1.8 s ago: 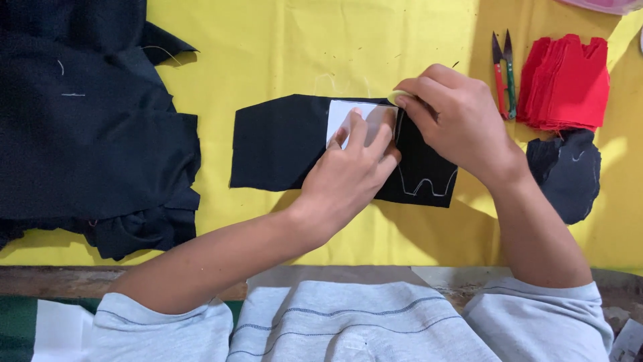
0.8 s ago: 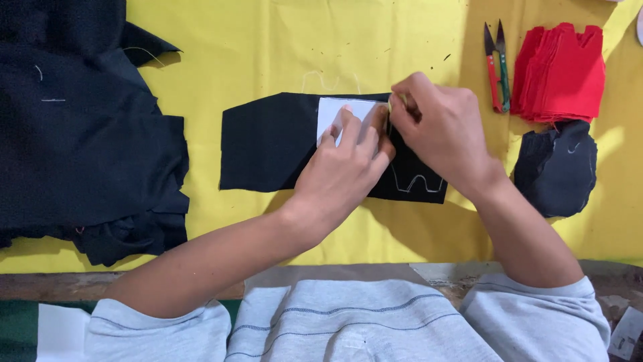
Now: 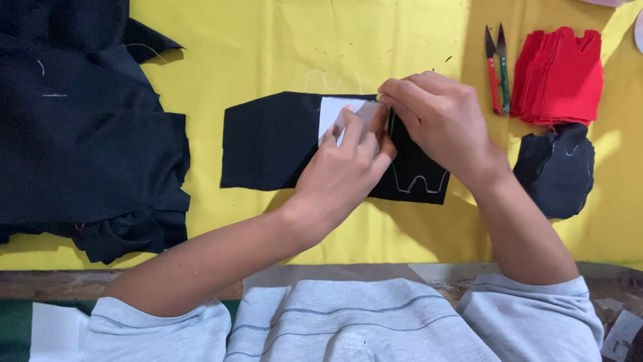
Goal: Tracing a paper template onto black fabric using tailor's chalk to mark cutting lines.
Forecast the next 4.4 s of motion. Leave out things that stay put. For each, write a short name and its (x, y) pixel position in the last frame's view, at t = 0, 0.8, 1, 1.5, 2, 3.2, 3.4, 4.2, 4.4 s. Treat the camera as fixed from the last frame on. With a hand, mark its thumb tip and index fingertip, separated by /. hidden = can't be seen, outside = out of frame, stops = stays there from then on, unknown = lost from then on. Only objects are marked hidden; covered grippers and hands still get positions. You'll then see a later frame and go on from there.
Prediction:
white paper template: (352, 132) (353, 131) (354, 132) (352, 134) (349, 134) (348, 133) (349, 134) (354, 141) (352, 145)
yellow tailor's chalk: (381, 98) (400, 92) (391, 97) (369, 101) (336, 94) (319, 99) (319, 102) hidden hidden
left hand: (355, 151)/(380, 131) (357, 155)/(381, 133) (358, 152)/(378, 132) (347, 150)/(376, 130) (351, 155)/(375, 125) (352, 159)/(381, 125) (354, 159)/(380, 128) (349, 172)/(381, 131) (361, 164)/(383, 132)
right hand: (386, 92)/(385, 91) (400, 92)/(400, 83) (394, 99)/(396, 91) (374, 100)/(372, 94) (344, 92)/(341, 90) (326, 104)/(317, 94) (323, 102)/(320, 100) (337, 115)/(323, 124) (328, 125)/(318, 132)

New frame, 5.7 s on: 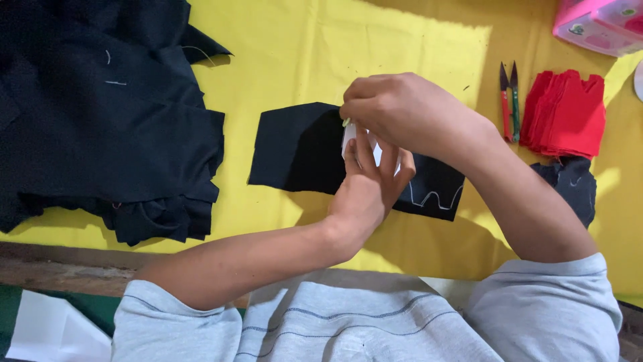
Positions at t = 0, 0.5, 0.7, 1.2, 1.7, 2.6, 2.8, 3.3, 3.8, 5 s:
white paper template: (376, 153) (368, 160) (369, 158) (372, 153) (376, 147) (383, 162) (386, 165) (60, 8) (393, 165) (391, 165)
yellow tailor's chalk: (347, 121) hidden hidden hidden (364, 126) (379, 187) hidden hidden hidden hidden
left hand: (363, 177)/(400, 145) (377, 185)/(392, 163) (376, 191)/(385, 172) (363, 191)/(374, 184) (380, 170)/(400, 149) (353, 136)/(357, 150) (374, 129)/(366, 147) (387, 134)/(380, 143) (375, 134)/(373, 145) (366, 137)/(373, 149)
right hand: (374, 118)/(357, 118) (364, 127)/(364, 152) (356, 135)/(363, 163) (354, 136)/(360, 164) (372, 123)/(365, 125) (384, 193)/(389, 187) (361, 191)/(358, 182) (335, 173)/(332, 172) (338, 173)/(338, 171) (348, 195)/(364, 195)

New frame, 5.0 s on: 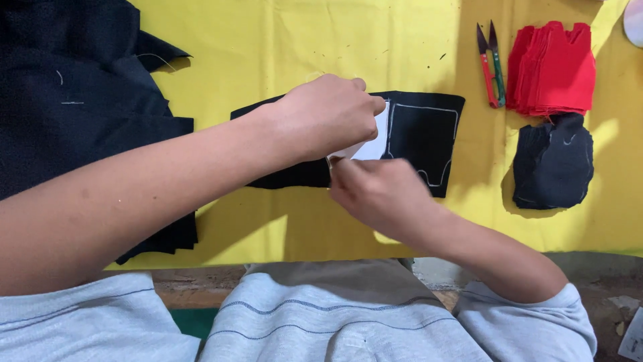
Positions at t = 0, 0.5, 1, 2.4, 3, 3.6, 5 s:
left hand: (342, 121)/(352, 132) (342, 124)/(354, 135) (341, 120)/(356, 135) (328, 153)/(355, 135) (329, 149)/(360, 133) (329, 149)/(359, 134) (332, 158)/(358, 137)
right hand: (330, 183)/(347, 182) (344, 183)/(337, 168) (327, 202)/(330, 188) (360, 174)/(355, 169) (347, 203)/(344, 189) (356, 208)/(355, 194) (369, 181)/(358, 185)

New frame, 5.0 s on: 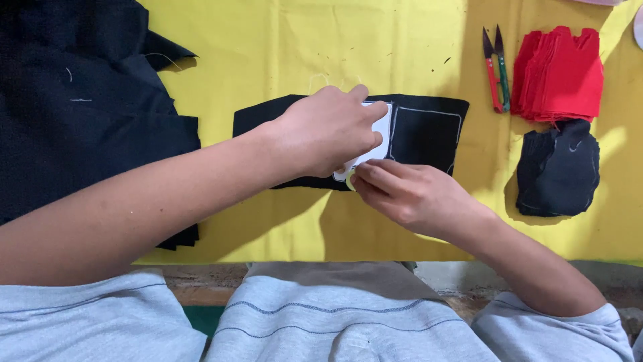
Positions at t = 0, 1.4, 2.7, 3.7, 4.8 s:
white paper template: (373, 150) (365, 135) (290, 133) (281, 134) (278, 138)
yellow tailor's chalk: (351, 182) (403, 144) (409, 136) (405, 138) (403, 141)
left hand: (333, 161)/(359, 141) (349, 160)/(369, 137) (281, 156)/(289, 139) (275, 163)/(290, 136) (288, 173)/(271, 144)
right hand: (369, 185)/(358, 189) (401, 146)/(398, 140) (409, 135)/(405, 137) (403, 138)/(403, 139) (403, 142)/(402, 140)

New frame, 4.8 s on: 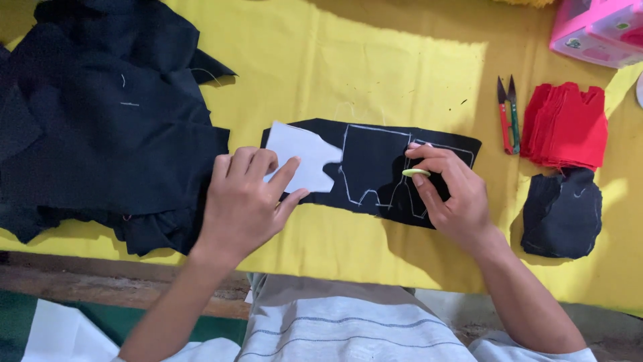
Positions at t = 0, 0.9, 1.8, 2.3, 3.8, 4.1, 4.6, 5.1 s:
yellow tailor's chalk: (416, 173) (413, 173) (411, 173) (411, 175) (346, 164) (349, 160) (348, 152) (345, 152)
left hand: (305, 191)/(294, 162) (284, 187)/(292, 166) (279, 192)/(295, 175) (298, 190)/(304, 162) (315, 194)/(330, 158) (314, 194)/(329, 156) stops
right hand: (416, 173)/(415, 172) (415, 173)/(415, 172) (412, 173)/(413, 172) (412, 175)/(413, 173) (355, 169)/(346, 160) (352, 173)/(348, 159) (353, 164)/(349, 159) (357, 164)/(344, 158)

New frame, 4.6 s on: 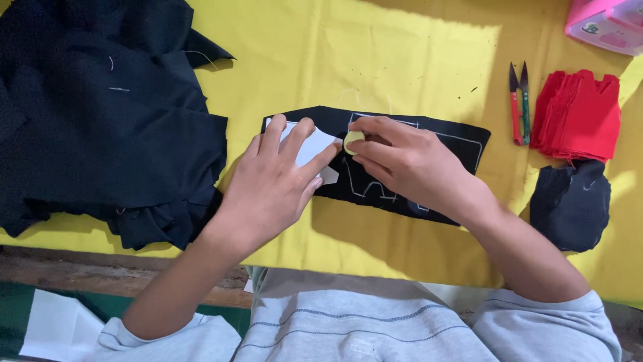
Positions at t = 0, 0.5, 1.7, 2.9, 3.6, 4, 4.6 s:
yellow tailor's chalk: (354, 142) (351, 141) (336, 151) (337, 156) (327, 151) (324, 154) (324, 156)
right hand: (358, 154)/(355, 149) (362, 154)/(349, 148) (360, 151)/(347, 149) (357, 149)/(345, 152) (341, 155)/(337, 160) (342, 158)/(329, 157) (342, 160)/(331, 162)

